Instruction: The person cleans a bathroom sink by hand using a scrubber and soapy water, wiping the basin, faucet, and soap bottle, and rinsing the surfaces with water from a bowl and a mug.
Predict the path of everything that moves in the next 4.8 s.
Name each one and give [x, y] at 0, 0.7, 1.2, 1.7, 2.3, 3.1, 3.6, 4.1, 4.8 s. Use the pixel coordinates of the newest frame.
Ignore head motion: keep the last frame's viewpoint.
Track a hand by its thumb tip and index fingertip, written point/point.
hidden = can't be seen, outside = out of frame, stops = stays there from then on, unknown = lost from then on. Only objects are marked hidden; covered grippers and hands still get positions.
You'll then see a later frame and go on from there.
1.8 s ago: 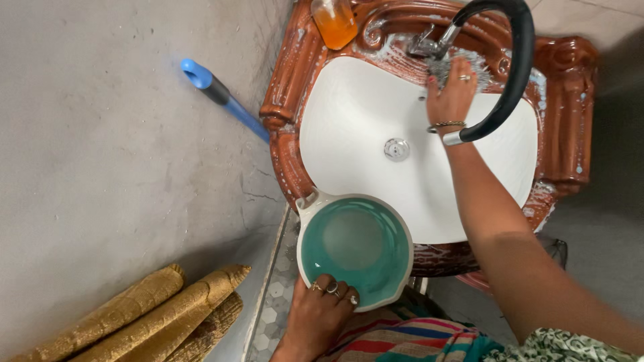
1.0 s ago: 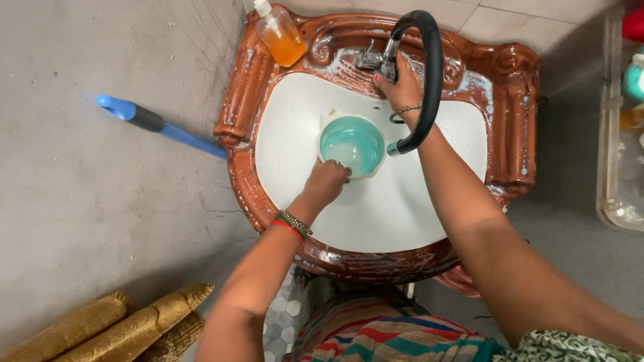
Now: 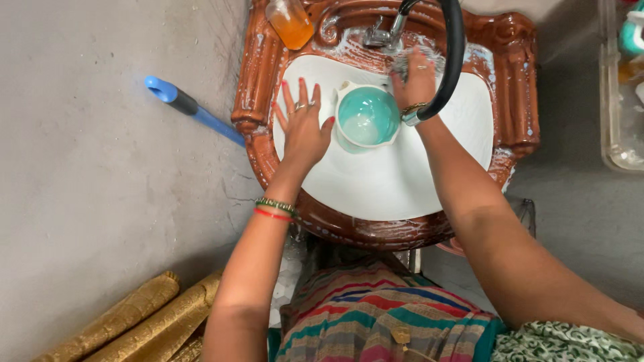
grey steel wool scrubber: [411, 64] [411, 68] [461, 97] [428, 124] [486, 116] outside outside [403, 9] [414, 48]
black curved faucet spout: [455, 45] [455, 45] [457, 32] [470, 26] [450, 59] outside outside outside outside
left hand: [329, 119]/[313, 82] [397, 88]/[410, 85] [425, 15]/[436, 24] [451, 20]/[457, 6] [418, 140]/[437, 64] [427, 83]/[409, 93] [385, 32]/[393, 66] [382, 49]/[384, 71] [356, 11]/[368, 22]
right hand: [399, 72]/[419, 51] [398, 79]/[413, 56] [463, 93]/[474, 74] [430, 92]/[428, 85] [478, 135]/[510, 82] outside outside [381, 27]/[389, 8] [399, 61]/[426, 23]

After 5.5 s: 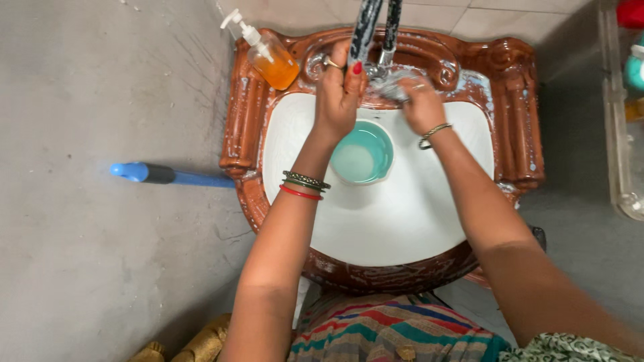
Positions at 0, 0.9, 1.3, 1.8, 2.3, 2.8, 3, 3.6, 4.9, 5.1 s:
grey steel wool scrubber: [397, 85] [386, 22] [407, 64] [385, 80] [458, 57] [456, 74] [440, 62] [481, 80] [448, 72] [462, 109]
black curved faucet spout: [366, 22] [426, 35] [410, 45] [409, 67] stops
left hand: [360, 65]/[363, 42] [403, 120]/[384, 120] [397, 121]/[389, 113] [360, 98]/[374, 99] [351, 104]/[342, 77] [357, 101]/[337, 74] stops
right hand: [404, 100]/[399, 85] [401, 49]/[373, 45] [377, 84]/[391, 53] [379, 90]/[390, 63] [450, 62]/[466, 46] [447, 77]/[455, 67] [442, 66]/[452, 45] [460, 92]/[507, 69] [432, 82]/[453, 54] [458, 118]/[466, 87]

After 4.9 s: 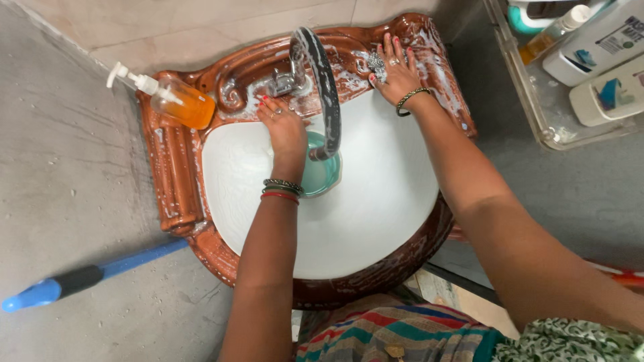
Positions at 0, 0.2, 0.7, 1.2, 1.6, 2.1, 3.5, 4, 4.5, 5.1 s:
teal and white plastic mug: [319, 165] [319, 165] [319, 165] [319, 165] [319, 165] [319, 165] [338, 239] outside outside outside
grey steel wool scrubber: [384, 63] [412, 95] [421, 61] [434, 108] [437, 100] [449, 193] [470, 277] [335, 359] outside [239, 311]
left hand: [307, 123]/[273, 100] [304, 123]/[274, 103] [307, 124]/[277, 103] [306, 122]/[278, 100] [309, 126]/[280, 105] [304, 133]/[278, 114] [359, 270]/[354, 273] outside outside outside
right hand: [373, 79]/[383, 45] [411, 104]/[407, 73] [410, 52]/[436, 21] [430, 85]/[460, 68] [432, 79]/[453, 65] [440, 183]/[471, 161] [477, 279]/[456, 248] outside/[313, 355] outside [253, 326]/[250, 320]

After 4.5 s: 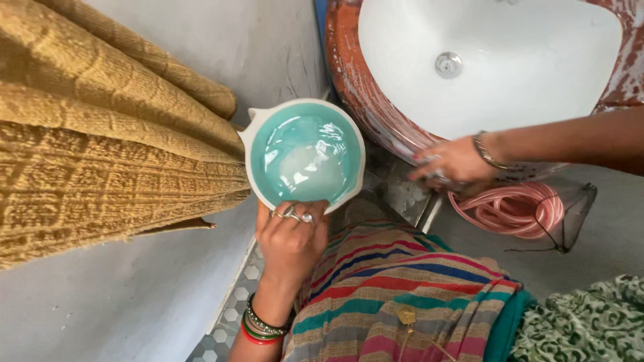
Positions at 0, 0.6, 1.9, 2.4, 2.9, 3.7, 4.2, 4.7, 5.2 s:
teal and white plastic mug: [305, 158] [335, 145] [385, 61] [383, 62] [381, 69] [375, 73] [368, 66] [371, 76] [365, 66]
grey steel wool scrubber: [435, 173] [342, 65] outside [378, 14] [397, 9] [493, 43] [426, 70] [389, 32] [415, 40]
left hand: [319, 212]/[324, 202] [334, 183]/[338, 175] [387, 72]/[394, 54] [384, 80]/[394, 63] [381, 92]/[387, 74] [371, 105]/[371, 91] [370, 94]/[367, 86] [369, 102]/[370, 90] [379, 96]/[369, 87]
right hand: [460, 205]/[434, 190] [345, 83]/[338, 85] outside [371, 43]/[372, 2] [379, 33]/outside [471, 70]/[482, 38] [417, 89]/[420, 59] [376, 51]/[386, 28] [402, 91]/[398, 92]

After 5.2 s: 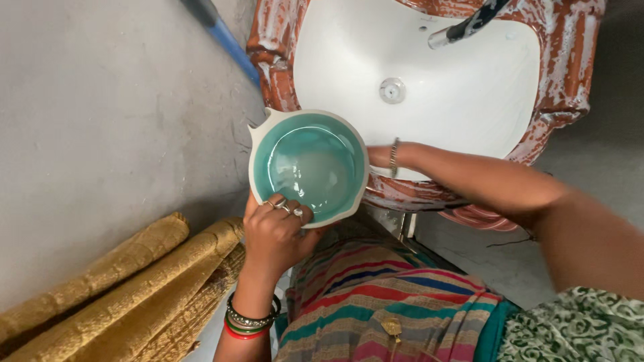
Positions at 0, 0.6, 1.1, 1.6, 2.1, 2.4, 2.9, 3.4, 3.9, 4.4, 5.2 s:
teal and white plastic mug: [309, 168] [310, 174] [313, 172] [319, 169] [330, 168] [327, 171] [320, 178] [325, 180] [323, 178] [316, 173] [405, 71]
grey steel wool scrubber: [366, 92] [394, 96] [401, 92] [399, 95] [406, 111] [427, 88] [442, 85] [378, 50] outside outside [439, 2]
left hand: [320, 223]/[308, 220] [328, 228]/[314, 223] [325, 229]/[314, 223] [327, 227]/[319, 218] [332, 225]/[323, 218] [333, 227]/[322, 219] [326, 233]/[317, 222] [331, 234]/[321, 221] [329, 227]/[318, 215] [327, 219]/[315, 207] [421, 104]/[401, 101]
right hand: [355, 159]/[355, 150] [387, 114]/[390, 92] [407, 107]/[403, 102] [393, 114]/[410, 106] [407, 118]/[419, 112] [406, 92]/[435, 68] [425, 107]/[433, 80] [387, 66]/[375, 42] [367, 17]/outside [395, 12]/outside [432, 28]/outside

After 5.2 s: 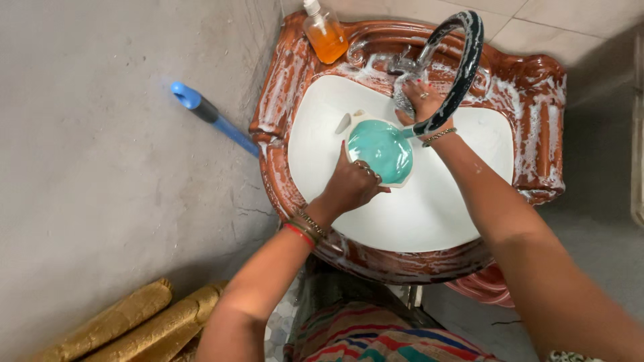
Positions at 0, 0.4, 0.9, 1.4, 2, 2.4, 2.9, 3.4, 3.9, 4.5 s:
teal and white plastic mug: [378, 152] [397, 145] stops
grey steel wool scrubber: [406, 93] [438, 72] [421, 95] [391, 148] [345, 153] [359, 153] [341, 153] [330, 144] [319, 132] [311, 44]
orange soap pump bottle: [325, 37] [325, 37] [324, 35] [328, 99] [334, 159] [345, 182] [342, 194] [319, 198] [314, 177] [327, 190]
left hand: [387, 191]/[370, 187] [406, 178]/[390, 173] [326, 27]/[283, 13] [338, 96]/[316, 82] [312, 145]/[326, 148] [352, 179]/[330, 159] [357, 191]/[333, 169] [298, 186]/[310, 171] [318, 172]/[296, 151] [327, 170]/[315, 161]
right hand: [402, 114]/[409, 89] [426, 71]/[429, 58] [421, 119]/[421, 97] [394, 160]/[392, 141] [340, 170]/[349, 143] [361, 153]/[345, 160] [353, 159]/[340, 161] [339, 138]/[328, 138] [318, 132]/[308, 139] [304, 67]/[307, 46]

